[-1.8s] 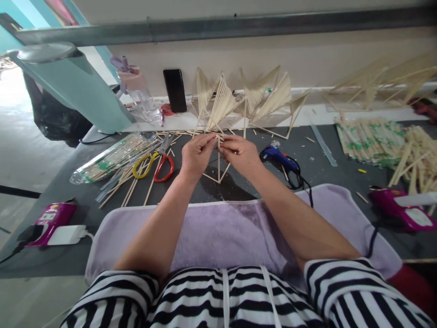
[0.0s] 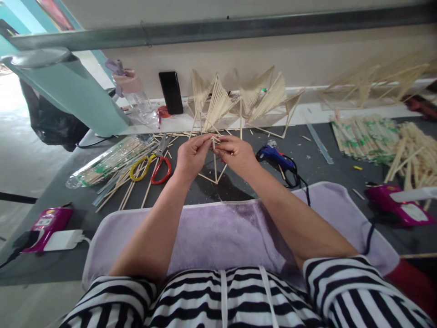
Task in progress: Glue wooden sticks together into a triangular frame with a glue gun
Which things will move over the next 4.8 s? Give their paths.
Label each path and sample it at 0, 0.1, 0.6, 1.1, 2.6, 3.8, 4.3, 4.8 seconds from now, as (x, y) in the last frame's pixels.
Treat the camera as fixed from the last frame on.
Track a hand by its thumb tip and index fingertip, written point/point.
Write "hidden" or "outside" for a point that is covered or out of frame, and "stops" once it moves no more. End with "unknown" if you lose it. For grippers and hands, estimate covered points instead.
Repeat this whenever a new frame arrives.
right hand: (214, 151)/(210, 151) (214, 151)/(210, 151) (214, 151)/(210, 151) (214, 150)/(210, 152) (214, 152)/(211, 154) (215, 152)/(212, 155) (276, 118)/(270, 117) (280, 162)/(279, 150)

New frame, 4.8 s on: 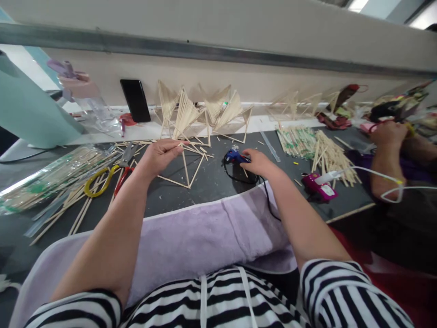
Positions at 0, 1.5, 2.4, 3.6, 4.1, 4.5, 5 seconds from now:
blue hot glue gun: (237, 158) (222, 131) (215, 138) stops
right hand: (242, 164)/(241, 154) (210, 148)/(212, 147) (204, 154)/(203, 145) (203, 155)/(202, 146) (206, 156)/(203, 146) (205, 157)/(203, 149) (202, 156)/(202, 145)

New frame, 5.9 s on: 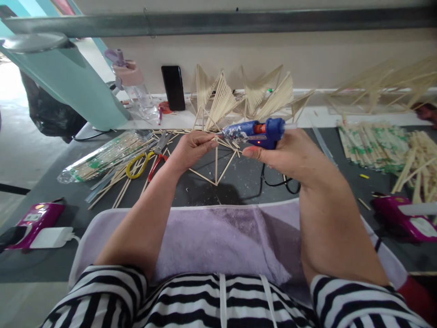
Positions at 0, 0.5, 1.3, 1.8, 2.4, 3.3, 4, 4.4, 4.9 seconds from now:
blue hot glue gun: (259, 132) (262, 132) (309, 109) (289, 109) (294, 115) (239, 131) stops
left hand: (219, 143)/(216, 150) (220, 144)/(215, 153) (219, 144)/(221, 145) (218, 144)/(221, 142) (217, 144)/(221, 141) (217, 146)/(208, 140) (217, 145)/(211, 144) (217, 145)/(212, 144) (218, 144)/(215, 139)
right hand: (240, 151)/(243, 141) (240, 151)/(242, 144) (281, 134)/(284, 138) (263, 130)/(277, 129) (265, 139)/(271, 137) (226, 145)/(228, 143) (224, 142)/(224, 139) stops

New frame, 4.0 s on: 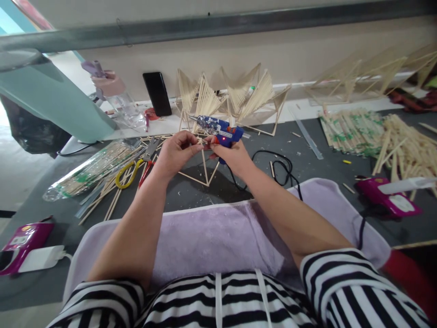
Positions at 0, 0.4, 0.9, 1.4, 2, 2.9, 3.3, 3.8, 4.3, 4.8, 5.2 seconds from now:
left hand: (202, 147)/(196, 146) (202, 147)/(197, 146) (203, 147)/(199, 141) (204, 145)/(203, 142) (204, 147)/(204, 142) (172, 133)/(171, 136) (191, 146)/(189, 141) (200, 146)/(199, 139) stops
right hand: (208, 143)/(208, 140) (210, 144)/(211, 140) (209, 146)/(209, 142) (204, 148)/(207, 142) (202, 149)/(209, 141) stops

